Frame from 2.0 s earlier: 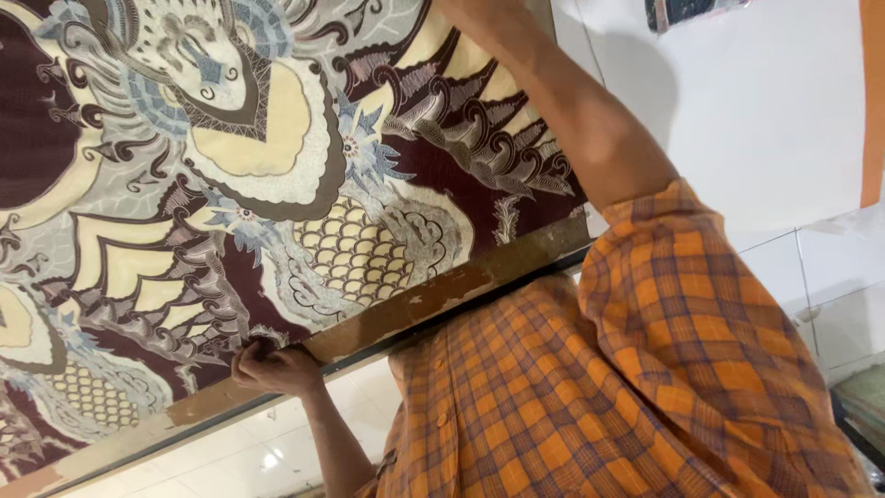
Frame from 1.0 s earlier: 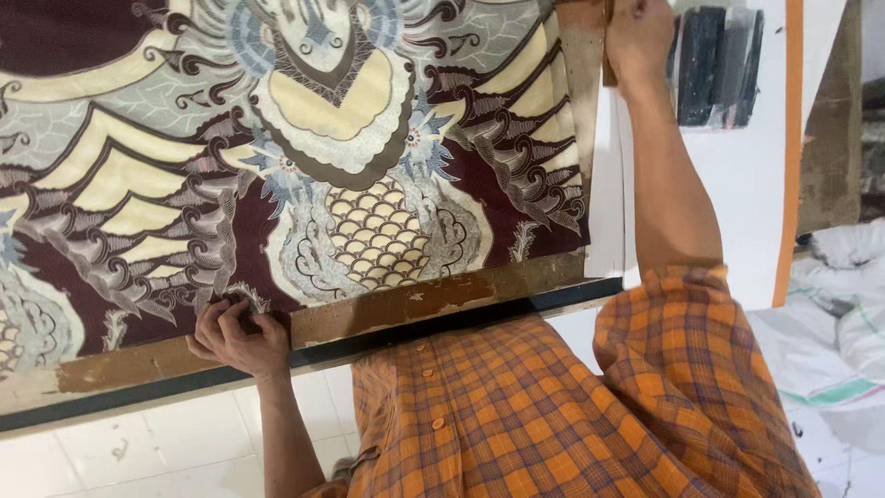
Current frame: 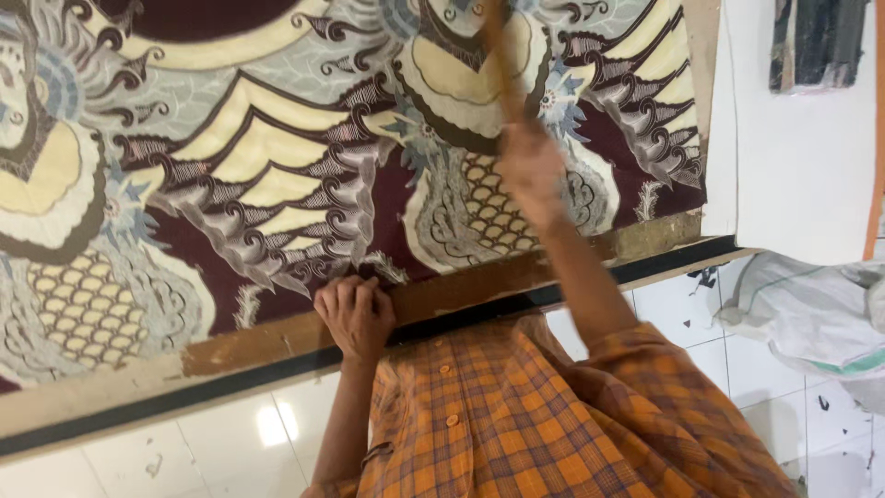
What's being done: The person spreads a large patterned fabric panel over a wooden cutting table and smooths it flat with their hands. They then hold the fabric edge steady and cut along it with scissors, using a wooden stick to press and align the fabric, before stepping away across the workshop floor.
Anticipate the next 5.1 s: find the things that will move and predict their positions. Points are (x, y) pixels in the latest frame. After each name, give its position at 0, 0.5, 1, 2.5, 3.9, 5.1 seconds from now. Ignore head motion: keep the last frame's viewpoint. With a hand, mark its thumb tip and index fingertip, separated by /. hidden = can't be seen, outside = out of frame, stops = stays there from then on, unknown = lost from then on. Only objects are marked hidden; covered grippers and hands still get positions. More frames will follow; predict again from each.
long wooden stick: (499, 62) outside hidden hidden outside outside
left hand: (373, 285)/(374, 279) (383, 300)/(379, 287) (379, 302)/(379, 290) (371, 262)/(373, 256) (213, 284)/(199, 269) (236, 306)/(221, 285)
right hand: (503, 126)/(503, 112) outside outside (510, 202)/(499, 194) outside (587, 35)/outside

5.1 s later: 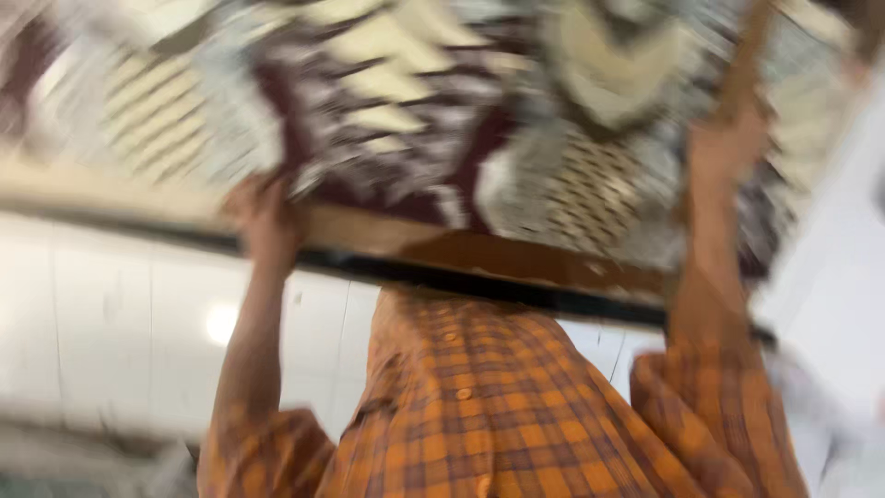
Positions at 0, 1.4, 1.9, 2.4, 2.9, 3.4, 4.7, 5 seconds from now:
long wooden stick: (745, 62) outside outside outside outside outside outside outside
left hand: (292, 200)/(291, 175) outside outside outside outside outside outside outside
right hand: (706, 116)/(735, 93) outside unknown

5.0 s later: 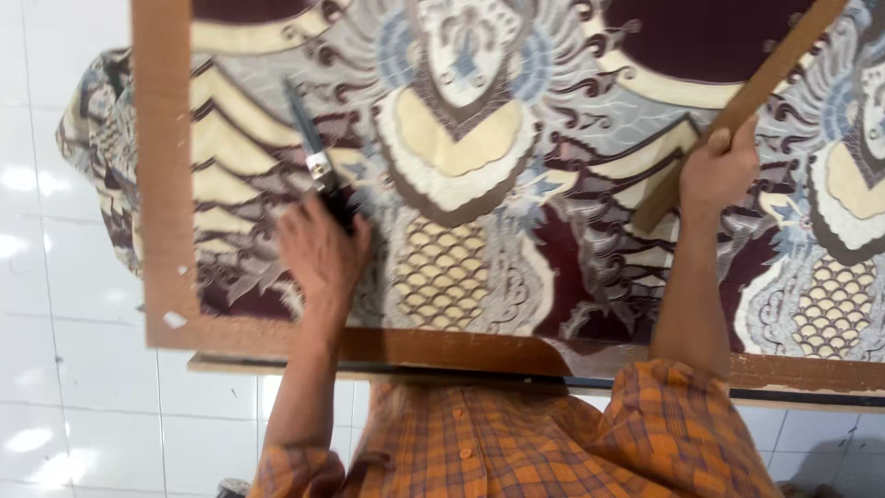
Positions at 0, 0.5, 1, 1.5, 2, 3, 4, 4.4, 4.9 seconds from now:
long wooden stick: (765, 82) (375, 74) (456, 12) outside (507, 134) (657, 177) (584, 382) (653, 470) (727, 453)
black-handled tailor scissors: (322, 172) (156, 164) (175, 175) (177, 186) (121, 223) (479, 244) (479, 244) (479, 244) (520, 219)
left hand: (359, 219)/(317, 203) (215, 212)/(169, 205) (223, 221)/(176, 203) (224, 232)/(178, 213) (181, 262)/(144, 250) (429, 243)/(418, 196) (506, 319)/(506, 307) (502, 309)/(499, 293) (492, 203)/(499, 182)
right hand: (722, 122)/(748, 95) (391, 143)/(404, 108) outside (337, 32)/outside (461, 200)/(489, 176) (615, 236)/(645, 219) (637, 338)/(627, 343) (621, 470)/(627, 452) (649, 481)/(646, 470)

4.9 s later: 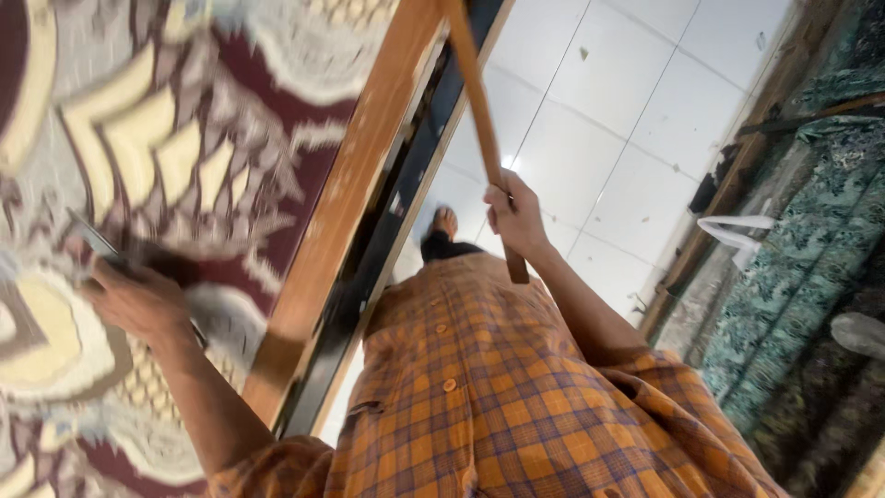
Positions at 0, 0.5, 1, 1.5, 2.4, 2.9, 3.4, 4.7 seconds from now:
long wooden stick: (476, 97) outside outside outside hidden hidden hidden hidden
black-handled tailor scissors: (122, 263) (263, 3) outside outside outside outside outside outside
left hand: (133, 270)/(107, 260) (262, 40)/(246, 25) outside outside outside outside unknown
right hand: (495, 187)/(490, 182) (485, 19)/(474, 29) outside outside outside outside outside outside

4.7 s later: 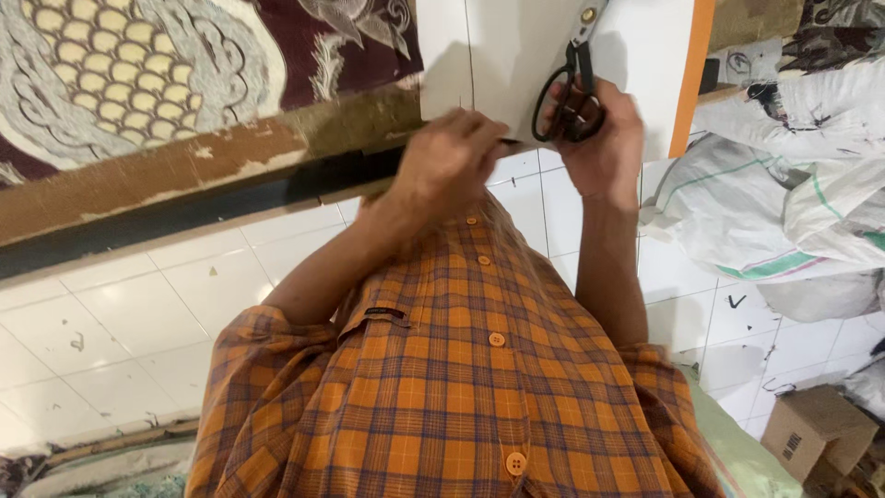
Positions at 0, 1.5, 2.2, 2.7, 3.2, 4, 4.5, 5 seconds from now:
black-handled tailor scissors: (581, 39) (443, 163) (455, 133) (471, 97) (450, 44) outside outside outside
left hand: (494, 143)/(497, 131) (358, 79)/(354, 75) (374, 67)/(375, 45) unknown
right hand: (596, 90)/(573, 80) (443, 226)/(448, 218) (442, 189)/(465, 193) (454, 156)/(483, 168) (440, 112)/(463, 128) (424, 38)/(444, 65) outside/(433, 16) outside

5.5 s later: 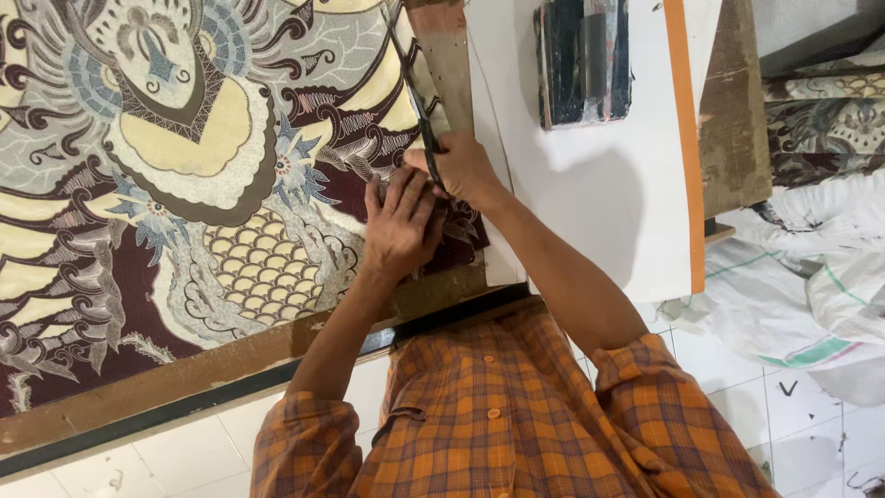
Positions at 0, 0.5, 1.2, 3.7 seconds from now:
black-handled tailor scissors: (418, 108) (415, 93) (411, 75) hidden
left hand: (440, 212)/(432, 187) (452, 236)/(450, 198) (469, 238)/(461, 196) (529, 288)/(518, 249)
right hand: (415, 164)/(427, 174) (408, 140)/(426, 149) (395, 100)/(411, 114) unknown

